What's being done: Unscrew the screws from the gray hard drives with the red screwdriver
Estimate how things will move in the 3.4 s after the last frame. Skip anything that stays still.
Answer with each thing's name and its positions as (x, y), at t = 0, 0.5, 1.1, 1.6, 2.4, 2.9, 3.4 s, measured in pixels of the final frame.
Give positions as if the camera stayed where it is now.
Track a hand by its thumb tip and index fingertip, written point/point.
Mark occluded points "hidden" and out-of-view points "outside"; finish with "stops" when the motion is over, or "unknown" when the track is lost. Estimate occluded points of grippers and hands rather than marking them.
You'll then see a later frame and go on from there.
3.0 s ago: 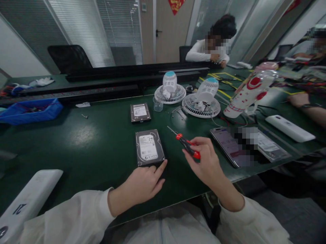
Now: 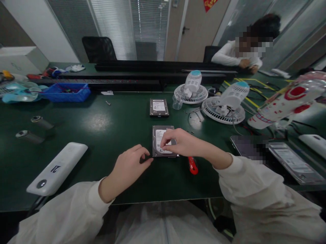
right hand: (164, 148)/(162, 150) (155, 155)/(154, 156) (155, 154)/(154, 156) stops

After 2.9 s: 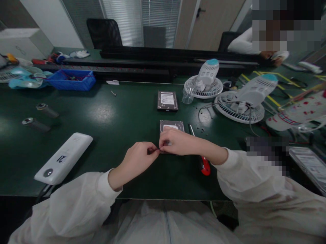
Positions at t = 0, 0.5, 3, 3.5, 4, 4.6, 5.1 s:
red and black screwdriver: (202, 159) (202, 159) hidden hidden hidden (174, 115) (175, 115)
left hand: (159, 150)/(158, 155) (160, 150)/(157, 156) (165, 153)/(160, 161) (167, 152)/(161, 161) (168, 152)/(160, 161) (164, 151)/(160, 161) (164, 152)/(160, 161)

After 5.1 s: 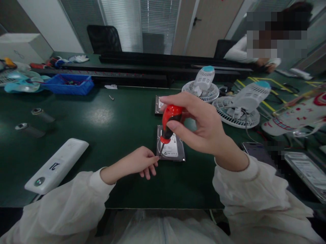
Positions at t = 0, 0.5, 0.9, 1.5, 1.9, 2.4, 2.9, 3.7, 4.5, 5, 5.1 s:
red and black screwdriver: (170, 125) (172, 125) (172, 126) (171, 126) (173, 126) (174, 127) (174, 128) (178, 127) (176, 125) stops
right hand: (171, 124)/(160, 105) (167, 129)/(160, 108) (168, 130)/(160, 106) (175, 123)/(162, 102) (175, 125)/(162, 105) (171, 132)/(164, 111) (173, 132)/(164, 113) (181, 128)/(166, 106) (179, 125)/(163, 100) (181, 124)/(162, 103) (174, 127)/(164, 105)

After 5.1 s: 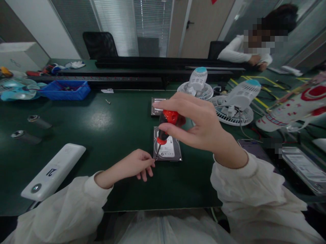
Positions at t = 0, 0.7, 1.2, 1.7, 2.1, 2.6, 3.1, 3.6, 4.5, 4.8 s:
right hand: (164, 127)/(154, 107) (170, 127)/(147, 105) (167, 130)/(149, 104) (166, 130)/(154, 110) (167, 130)/(152, 104) (164, 131)/(152, 107) (162, 135)/(152, 111) (170, 131)/(153, 108) (168, 129)/(151, 107) (161, 137)/(154, 112)

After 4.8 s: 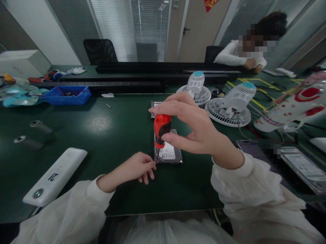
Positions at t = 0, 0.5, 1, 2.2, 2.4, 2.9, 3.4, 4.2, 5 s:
red and black screwdriver: (161, 130) (161, 132) (167, 133) (165, 132) (168, 132) stops
right hand: (162, 140)/(154, 116) (166, 134)/(156, 117) (157, 143)/(160, 123) (159, 135)/(160, 116) (158, 142)/(159, 120) (161, 133)/(154, 117) (160, 139)/(157, 117) (166, 135)/(155, 112) (171, 132)/(154, 114)

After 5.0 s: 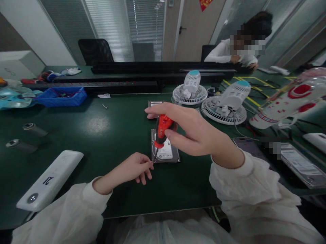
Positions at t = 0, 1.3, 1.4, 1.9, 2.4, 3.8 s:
right hand: (166, 131)/(148, 113) (164, 133)/(147, 114) (160, 136)/(150, 114) (157, 136)/(152, 115) (160, 133)/(155, 115) (166, 132)/(153, 114)

